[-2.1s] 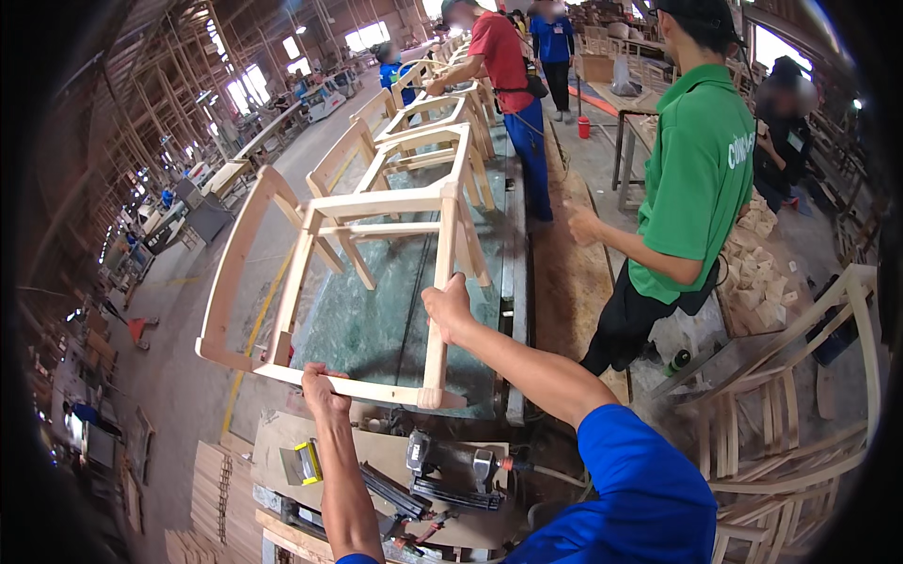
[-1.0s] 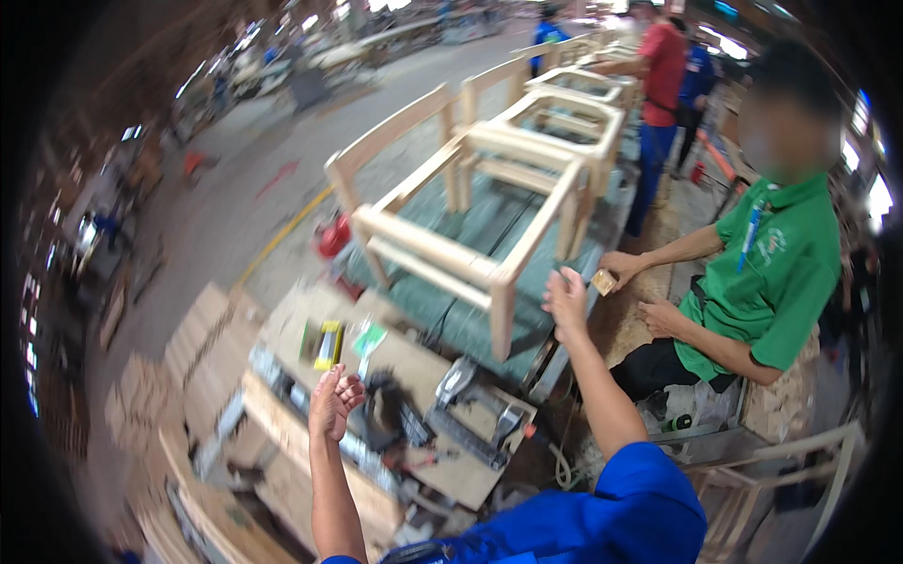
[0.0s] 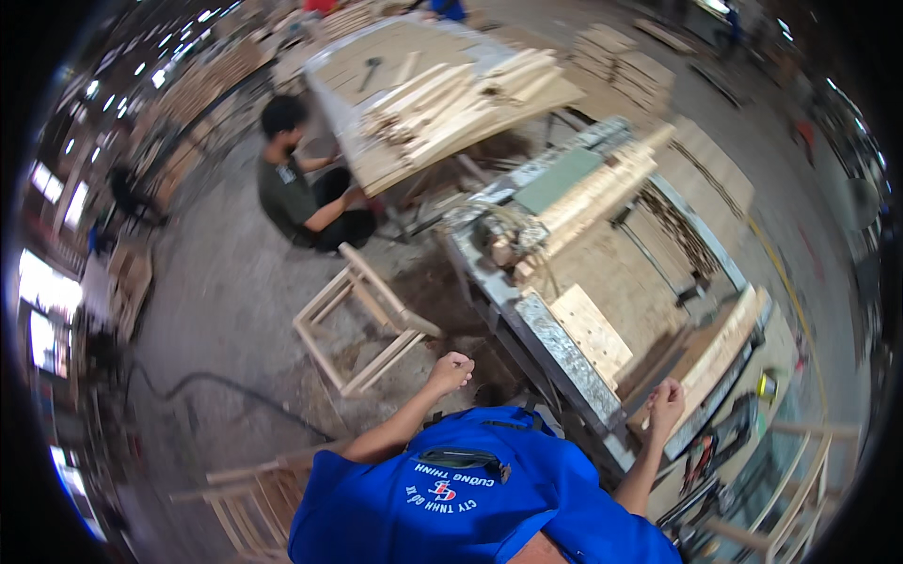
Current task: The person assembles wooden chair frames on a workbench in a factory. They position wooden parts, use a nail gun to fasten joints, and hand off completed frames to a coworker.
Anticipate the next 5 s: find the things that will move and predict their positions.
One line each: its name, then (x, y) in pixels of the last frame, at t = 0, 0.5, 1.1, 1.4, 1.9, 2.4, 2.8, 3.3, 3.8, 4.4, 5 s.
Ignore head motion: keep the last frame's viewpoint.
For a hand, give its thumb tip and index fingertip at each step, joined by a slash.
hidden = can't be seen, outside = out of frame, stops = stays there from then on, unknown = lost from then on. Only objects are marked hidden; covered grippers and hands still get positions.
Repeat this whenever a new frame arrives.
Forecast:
wooden chair frame: (364, 321) (364, 321) (349, 311) (342, 315) (285, 316) (242, 311) (228, 264) (413, 238) (722, 252) (724, 249) (711, 253)
left hand: (474, 358)/(470, 362) (437, 367)/(438, 372) (380, 277)/(373, 292) (376, 276)/(375, 283) (267, 304)/(271, 308) (194, 275)/(201, 280) (129, 164)/(146, 156) unknown
right hand: (666, 378)/(663, 378) (563, 360)/(564, 354) (519, 393)/(523, 394) (495, 381)/(498, 383) (457, 325)/(461, 327) (342, 350)/(346, 344) (306, 321)/(324, 299) (709, 275)/(726, 218) (793, 416)/(807, 405) (767, 378)/(772, 380) (741, 358)/(746, 350)

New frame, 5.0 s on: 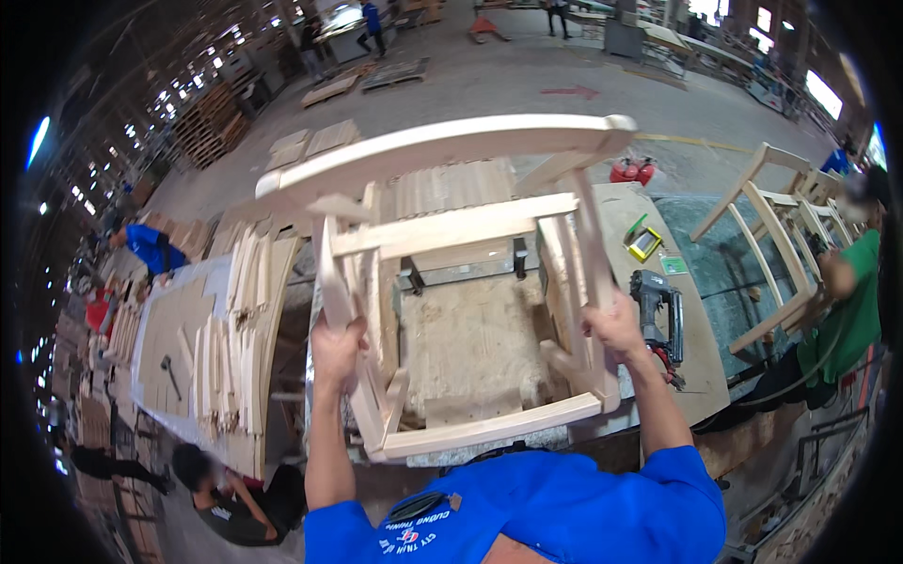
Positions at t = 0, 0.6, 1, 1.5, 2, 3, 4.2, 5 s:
wooden chair frame: (466, 289) (467, 309) (470, 316) (471, 322) (468, 314) (470, 325) (469, 333) (467, 325)
left hand: (361, 323)/(354, 311) (392, 312)/(390, 312) (390, 299)/(382, 296) (460, 377)/(451, 397) (452, 374)/(445, 379) (345, 429)/(332, 416) (346, 426)/(339, 411) (465, 370)/(459, 375)
right hand: (585, 311)/(583, 295) (552, 309)/(552, 299) (545, 299)/(549, 292) (483, 374)/(500, 389) (464, 371)/(476, 382) (470, 368)/(481, 378) (471, 372)/(485, 380) (585, 285)/(595, 288)

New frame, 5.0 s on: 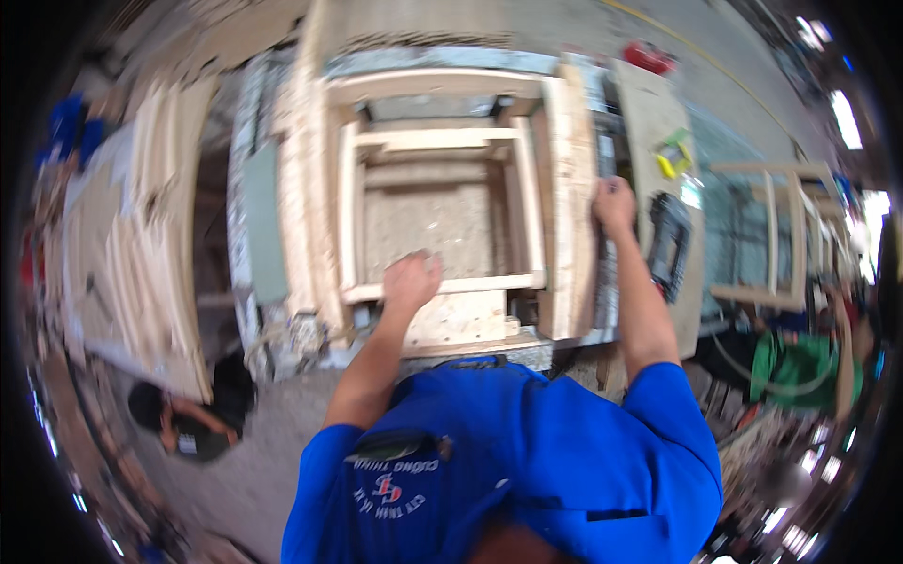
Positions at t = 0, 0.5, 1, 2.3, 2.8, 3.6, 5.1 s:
black rubber mallet: (607, 162) (639, 65) hidden (612, 159) stops
gray pneumatic nail gun: (669, 240) (669, 240) (669, 240) (669, 240) (674, 239) (543, 249) (530, 238)
left hand: (437, 257)/(426, 257) (436, 255)/(426, 256) (436, 256)/(427, 262) (435, 256)/(424, 257) (441, 252)/(434, 251) (570, 293)/(568, 288) (561, 266)/(574, 268)
right hand: (601, 179)/(608, 184) (650, 109)/(635, 124) unknown

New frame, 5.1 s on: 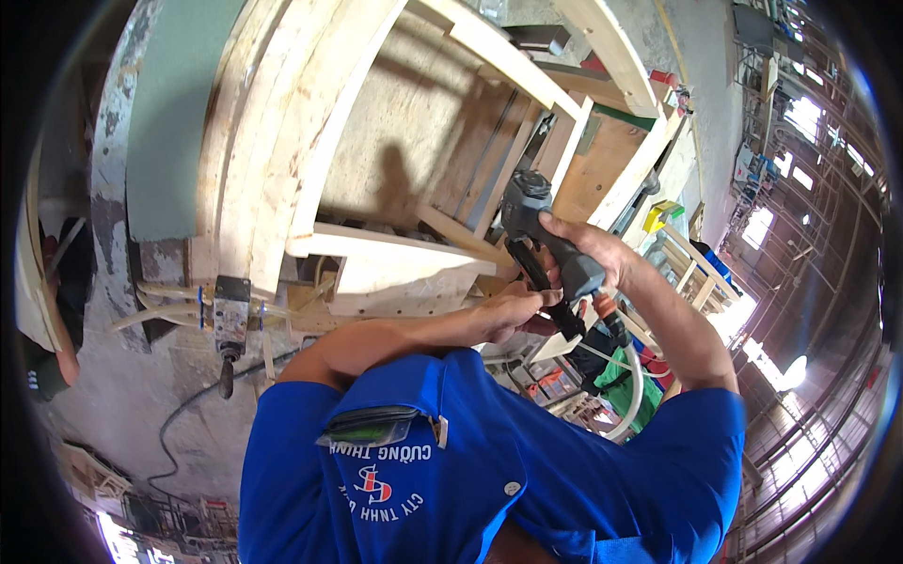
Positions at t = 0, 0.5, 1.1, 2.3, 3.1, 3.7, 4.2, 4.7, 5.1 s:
gray pneumatic nail gun: (547, 247) (604, 160) (604, 169) (622, 128) (495, 16) (474, 19) (457, 185) (387, 214) (396, 220)
left hand: (563, 291)/(564, 289) (573, 177)/(561, 160) (570, 175)/(558, 152) (606, 133)/(566, 71) outside (425, 44)/(443, 40) (413, 195)/(431, 189) (360, 229)/(378, 220) (369, 241)/(391, 225)
right hand: (544, 218)/(544, 253) (606, 157)/(599, 167) (607, 163)/(602, 170) (578, 136)/(582, 127) (494, 68)/(517, 34) (457, 36)/(463, 49) (500, 142)/(447, 159) (407, 159)/(378, 180) (413, 165)/(384, 197)

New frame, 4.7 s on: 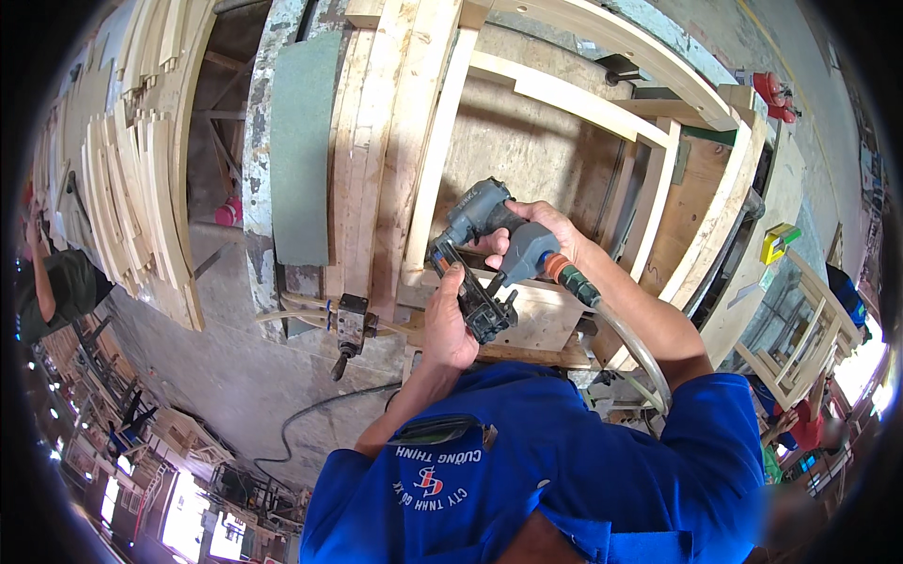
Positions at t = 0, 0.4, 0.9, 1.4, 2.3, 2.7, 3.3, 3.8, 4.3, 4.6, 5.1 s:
wooden chair frame: (543, 169) (543, 169) (543, 169) (543, 169) (543, 169) (543, 169) (573, 165) (578, 171) (799, 427) outside outside
gray pneumatic nail gun: (487, 254) (490, 259) (594, 319) (726, 360) (744, 335) stops
left hand: (457, 266)/(477, 258) (459, 275)/(482, 263) (466, 300)/(472, 292) (337, 303)/(314, 290) (336, 340)/(288, 337) (380, 300)/(330, 294) (474, 186)/(492, 142) (460, 142)/(486, 89) unknown
right hand: (506, 205)/(481, 224) (511, 210)/(483, 239) (622, 281)/(581, 300) (713, 363)/(719, 355) (723, 319)/(738, 312) (608, 271)/(639, 241) (602, 233)/(621, 221) (618, 261)/(623, 241) (723, 445)/(757, 418) outside outside

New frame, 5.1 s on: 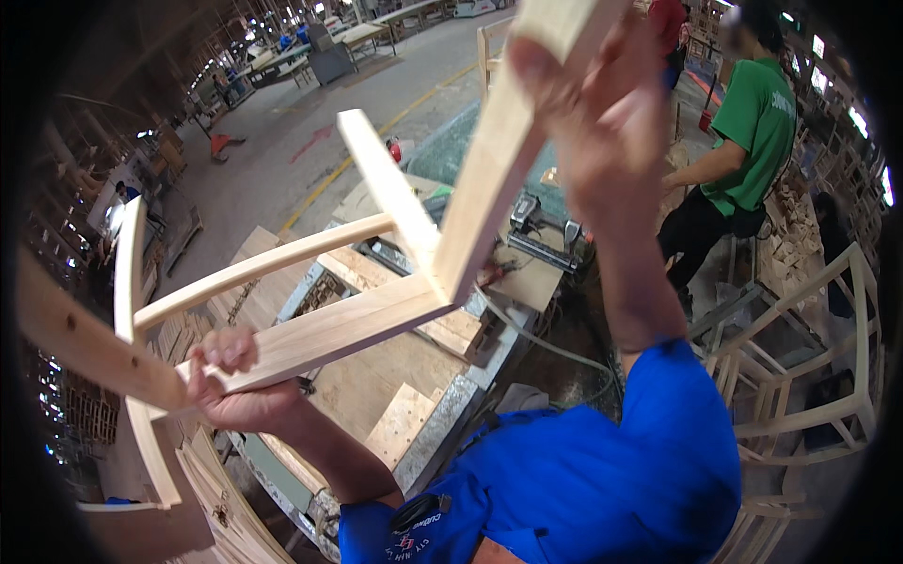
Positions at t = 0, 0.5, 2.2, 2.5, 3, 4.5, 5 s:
wooden chair frame: (310, 240) (484, 88) (514, 113) (504, 120) stops
left hand: (195, 363)/(204, 353) (398, 139)/(401, 143) (473, 118)/(472, 123) (463, 116)/(468, 132) (480, 142)/(480, 151) (459, 519)/(465, 516) (433, 483)/(436, 481)
right hand: (539, 23)/outside (640, 65)/(649, 59) (577, 106)/(582, 107) (566, 106)/(577, 114) (575, 119)/(580, 114) (442, 444)/(431, 439) (451, 400)/(442, 392)

